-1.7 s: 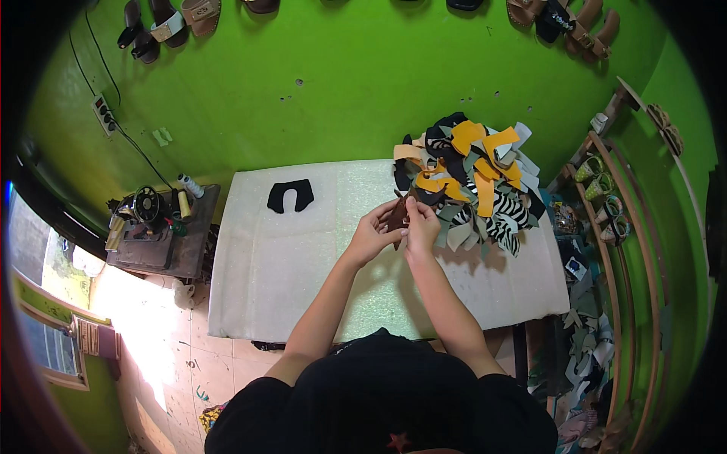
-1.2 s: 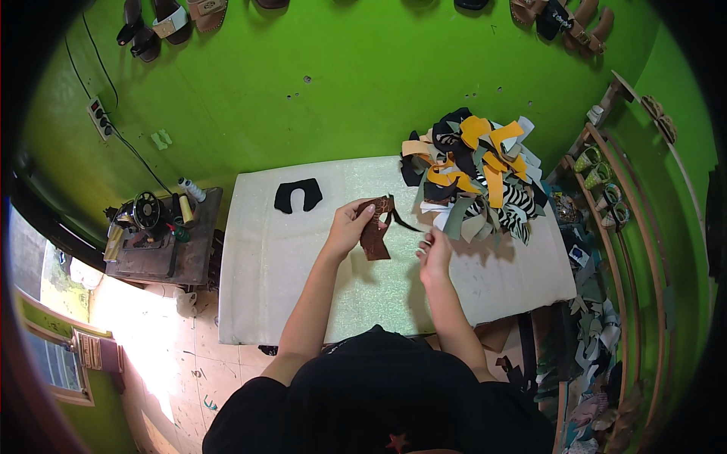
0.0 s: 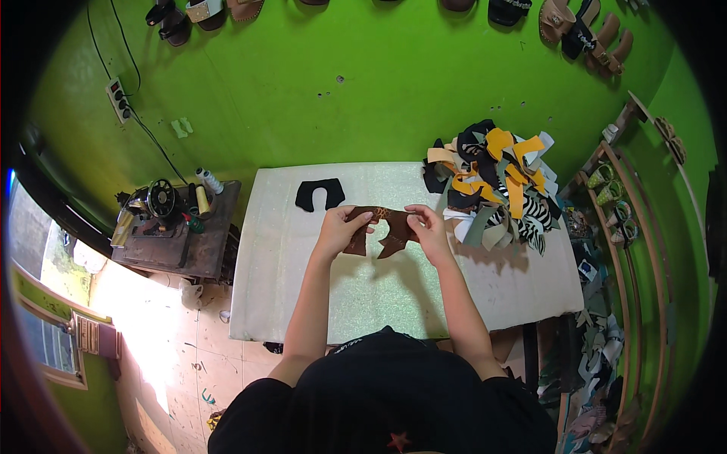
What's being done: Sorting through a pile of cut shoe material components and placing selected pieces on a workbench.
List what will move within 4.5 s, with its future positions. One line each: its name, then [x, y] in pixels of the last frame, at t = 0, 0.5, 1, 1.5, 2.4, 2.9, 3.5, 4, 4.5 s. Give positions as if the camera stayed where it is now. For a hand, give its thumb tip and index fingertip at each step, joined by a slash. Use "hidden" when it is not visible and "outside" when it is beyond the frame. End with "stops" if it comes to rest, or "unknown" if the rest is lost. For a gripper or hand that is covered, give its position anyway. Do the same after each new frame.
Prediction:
leopard-print U-shaped piece: [381, 215] [374, 219] [364, 214] [349, 254] [314, 223] stops
left hand: [370, 214]/[371, 215] [367, 215]/[371, 214] [352, 215]/[354, 211] [340, 260]/[339, 260] [304, 246]/[298, 236] [326, 253]/[322, 240] [326, 256]/[326, 247] [319, 248]/[319, 232] [330, 247]/[324, 227]
right hand: [406, 220]/[406, 210] [394, 225]/[396, 222] [395, 214]/[392, 205] [367, 247]/[366, 249] [332, 237]/[343, 225] [344, 241]/[347, 234] [350, 242]/[348, 237] [330, 246]/[330, 226] [332, 266]/[334, 236]

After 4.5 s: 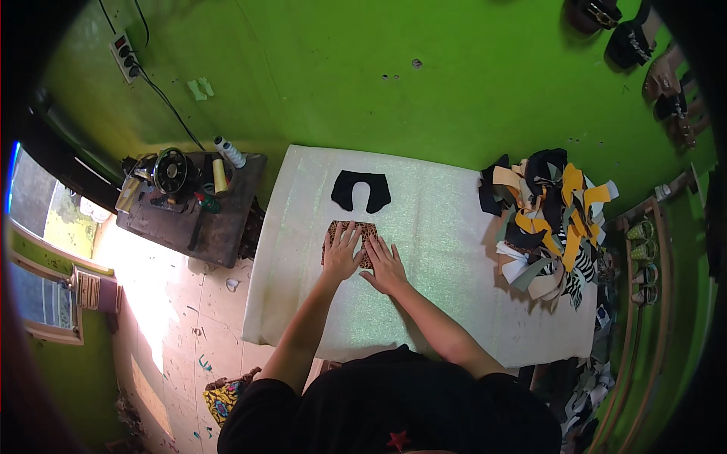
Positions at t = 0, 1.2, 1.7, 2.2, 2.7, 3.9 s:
yellow U-shaped piece: [571, 179] [571, 179] [571, 179] [566, 177] [580, 195] [530, 250]
left hand: [363, 251]/[360, 228] [509, 250]/[511, 241] [499, 231]/[491, 215] [520, 241]/[520, 230] [524, 242]/[524, 231] [535, 247]/[541, 248]
right hand: [363, 272]/[370, 240] [558, 271]/[557, 267] [573, 240]/[572, 236] [553, 194]/[558, 181] [588, 195]/[588, 193] [528, 262]/[539, 229]

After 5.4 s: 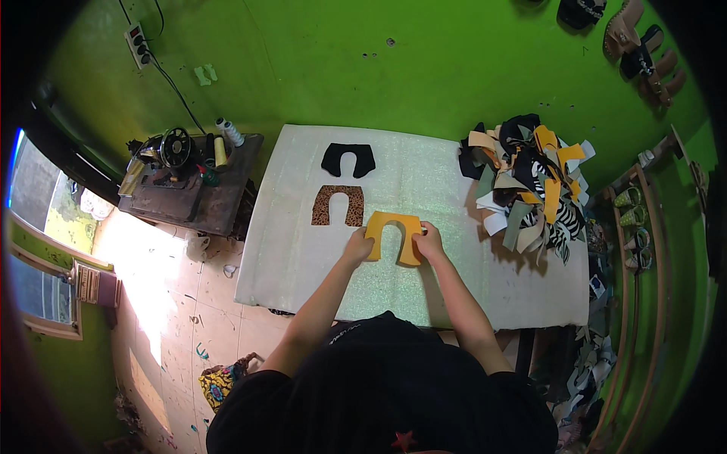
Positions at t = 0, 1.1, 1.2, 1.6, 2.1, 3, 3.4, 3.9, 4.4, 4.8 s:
leopard-print U-shaped piece: [338, 190] [342, 189] [341, 189] [342, 189] [324, 187] [318, 176] stops
yellow U-shaped piece: [394, 218] [391, 184] [390, 182] [387, 180] [382, 177] [373, 163] [369, 159] [367, 149] [355, 127] [355, 127]
left hand: [372, 239]/[372, 230] [332, 210]/[327, 194] [328, 208]/[321, 192] [329, 199]/[330, 190] [312, 196]/[314, 188] [383, 226]/[374, 201] [375, 221]/[371, 197] [372, 201]/[367, 181] [341, 169]/[339, 155] [330, 165]/[331, 153]
right hand: [414, 235]/[416, 227] [422, 214]/[424, 203] [422, 213]/[423, 202] [421, 211]/[421, 203] [416, 211]/[416, 202] [409, 211]/[414, 199] [392, 218]/[400, 195] [391, 210]/[400, 195] [373, 193]/[381, 175] [355, 183]/[361, 160]

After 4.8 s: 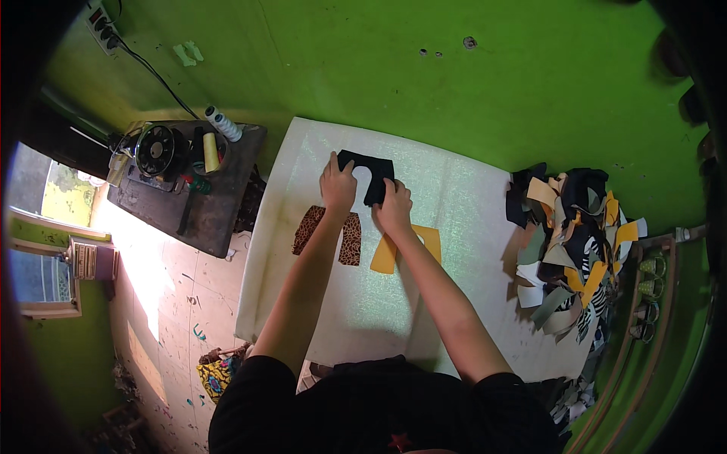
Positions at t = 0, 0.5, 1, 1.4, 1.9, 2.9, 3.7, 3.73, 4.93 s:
leopard-print U-shaped piece: [344, 220] [344, 220] [344, 220] [344, 220] [331, 215] [325, 212] stops
black U-shaped piece: [365, 162] [344, 158] stops
yellow U-shaped piece: [419, 233] [419, 233] [419, 233] [419, 233] [419, 233] [418, 242] [427, 246] [428, 247] [409, 223]
left hand: [349, 176]/[351, 160] [329, 171]/[329, 156] [362, 184]/[353, 167] [336, 183]/[326, 166] [314, 229]/[308, 212] [389, 264]/[386, 240] [402, 264]/[396, 239] [409, 264]/[403, 240] [556, 253]/[561, 243]
right hand: [377, 205]/[389, 178] [360, 201]/[368, 175] [371, 182]/[374, 161] [372, 185]/[378, 164] [353, 249]/[359, 217] [416, 269]/[437, 246] [459, 298]/[472, 282] [467, 298]/[480, 283] [599, 267]/[592, 270]

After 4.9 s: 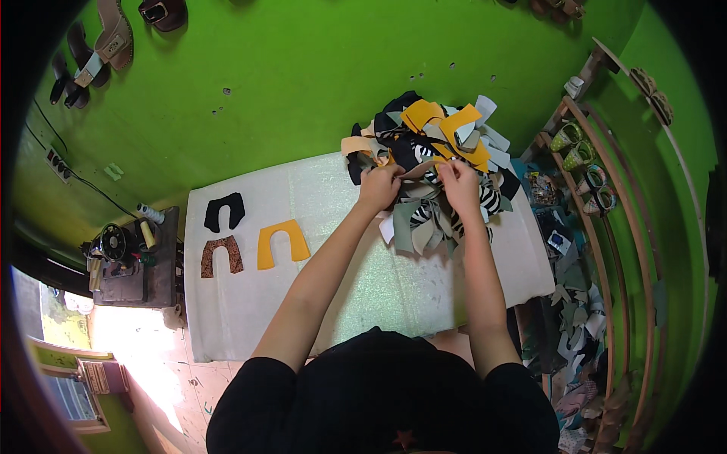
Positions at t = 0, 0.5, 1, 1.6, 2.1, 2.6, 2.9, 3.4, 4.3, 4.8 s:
yellow U-shaped piece: [418, 171] [426, 189] [374, 192] [313, 201] [332, 205] [322, 211] [322, 223] [297, 238] [278, 228] [282, 234]
yellow U-shaped piece: hidden hidden hidden [384, 167] [392, 160] [362, 214] [350, 224] [312, 224] [279, 219] [287, 229]
left hand: [399, 183]/[401, 173] [400, 167]/[394, 140] [359, 188]/[359, 186] [300, 191]/[315, 188] [327, 194]/[312, 187] [297, 202]/[317, 184] [321, 215]/[317, 201] [290, 237]/[305, 229] [267, 233]/[269, 231] [270, 237]/[276, 239]
right hand: [442, 165]/[443, 173] [444, 139]/[442, 150] [388, 165]/[389, 171] [388, 150]/[385, 149] [388, 117]/[391, 114] [344, 191]/[353, 188] [339, 206]/[345, 205] [305, 231]/[301, 217] [292, 222]/[303, 221] [298, 232]/[302, 230]

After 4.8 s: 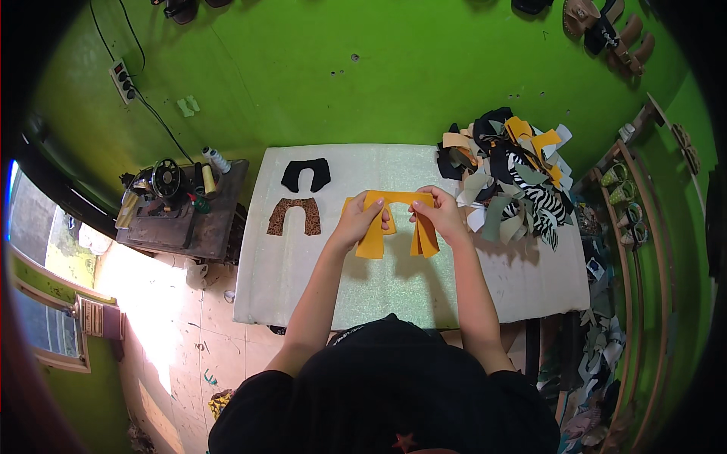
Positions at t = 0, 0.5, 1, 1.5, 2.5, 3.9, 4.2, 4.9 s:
yellow U-shaped piece: [398, 197] [387, 206] [367, 227] [366, 203] stops
yellow U-shaped piece: [401, 195] [393, 203] [373, 227] hidden hidden hidden hidden hidden
left hand: [382, 199]/[384, 203] [368, 209]/[373, 209] [352, 241]/[355, 239] [347, 220]/[343, 215] [360, 229]/[345, 210] [377, 254]/[380, 239] [412, 261]/[419, 253] [512, 215]/[518, 200]
right hand: [414, 200]/[415, 199] [407, 208]/[406, 211] [390, 236]/[391, 233] [386, 214]/[391, 213] [379, 224]/[393, 212] [417, 244]/[422, 230] [457, 227]/[457, 221] [537, 182]/[543, 172]

